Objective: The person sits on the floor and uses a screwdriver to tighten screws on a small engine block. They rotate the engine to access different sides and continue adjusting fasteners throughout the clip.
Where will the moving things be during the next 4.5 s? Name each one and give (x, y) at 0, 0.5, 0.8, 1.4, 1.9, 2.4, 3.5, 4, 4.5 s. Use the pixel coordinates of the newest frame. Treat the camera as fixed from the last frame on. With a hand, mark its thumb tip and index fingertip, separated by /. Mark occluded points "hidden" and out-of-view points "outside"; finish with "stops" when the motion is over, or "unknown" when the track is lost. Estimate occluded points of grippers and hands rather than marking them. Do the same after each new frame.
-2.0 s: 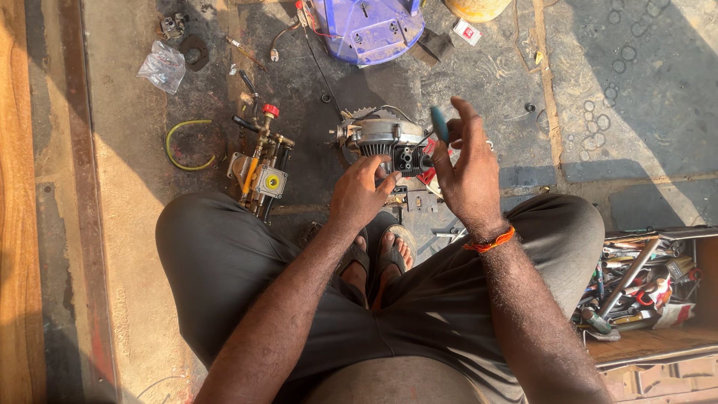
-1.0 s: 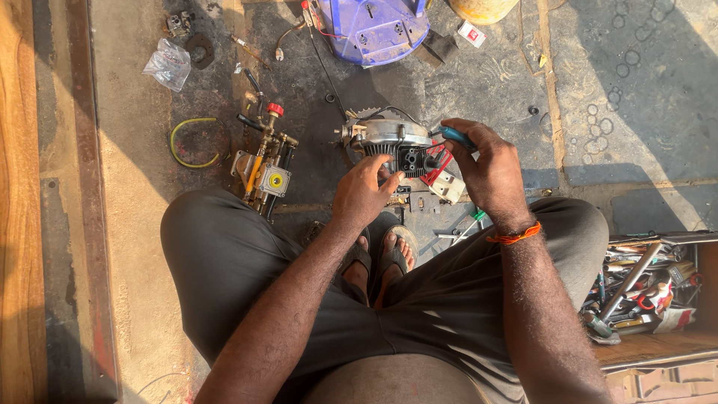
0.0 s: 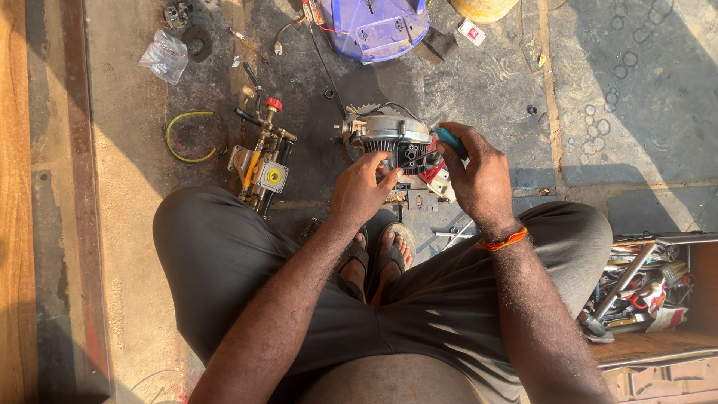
teal T-handle screwdriver: (448, 140) (430, 138) (424, 162) (440, 147) (437, 153) stops
left hand: (397, 173)/(387, 159) (406, 163)/(405, 146) (411, 166)/(418, 150) (423, 161)/(422, 155) (416, 165)/(423, 150) (420, 164)/(423, 157) (415, 162)/(417, 156) (413, 161)/(413, 156) (410, 165)/(411, 158)
right hand: (437, 147)/(442, 127) (431, 151)/(436, 125) (431, 168)/(420, 158) (429, 170)/(448, 134) (441, 152)/(436, 143) (439, 162)/(432, 164) (435, 161)/(439, 142) (428, 163)/(442, 135) (426, 164)/(443, 138)

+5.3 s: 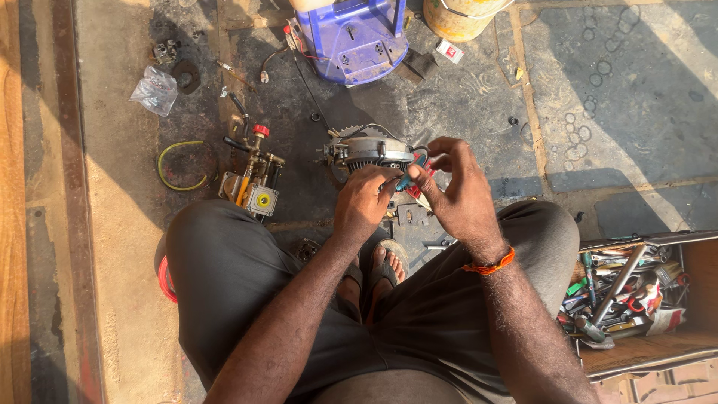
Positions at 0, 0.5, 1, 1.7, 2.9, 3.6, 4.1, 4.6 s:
teal T-handle screwdriver: (411, 175) (418, 157) (410, 175) (414, 167) (496, 153) (488, 156) (473, 164) (464, 171)
small black and metal engine fitting: hidden hidden hidden hidden (309, 170) (313, 213) (311, 221) hidden
left hand: (397, 183)/(395, 176) (400, 195)/(379, 163) (401, 186)/(381, 168) (399, 183)/(383, 171) (316, 176)/(302, 170) (316, 216)/(303, 206) (304, 220)/(304, 218) (297, 231)/(294, 233)
right hand: (413, 175)/(430, 151) (415, 174)/(412, 162) (416, 184)/(408, 168) (408, 186)/(412, 151) (503, 149)/(508, 143) (493, 153)/(498, 147) (474, 161)/(479, 155) (461, 166)/(467, 160)

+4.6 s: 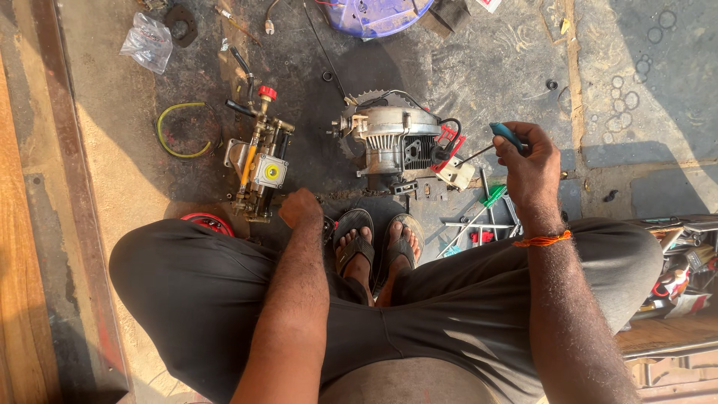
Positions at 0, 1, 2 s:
left hand: (308, 199)/(304, 201) (335, 114)/(317, 104) (365, 115)/(339, 94)
right hand: (495, 138)/(501, 129) (446, 210)/(439, 202) (383, 200)/(400, 187)

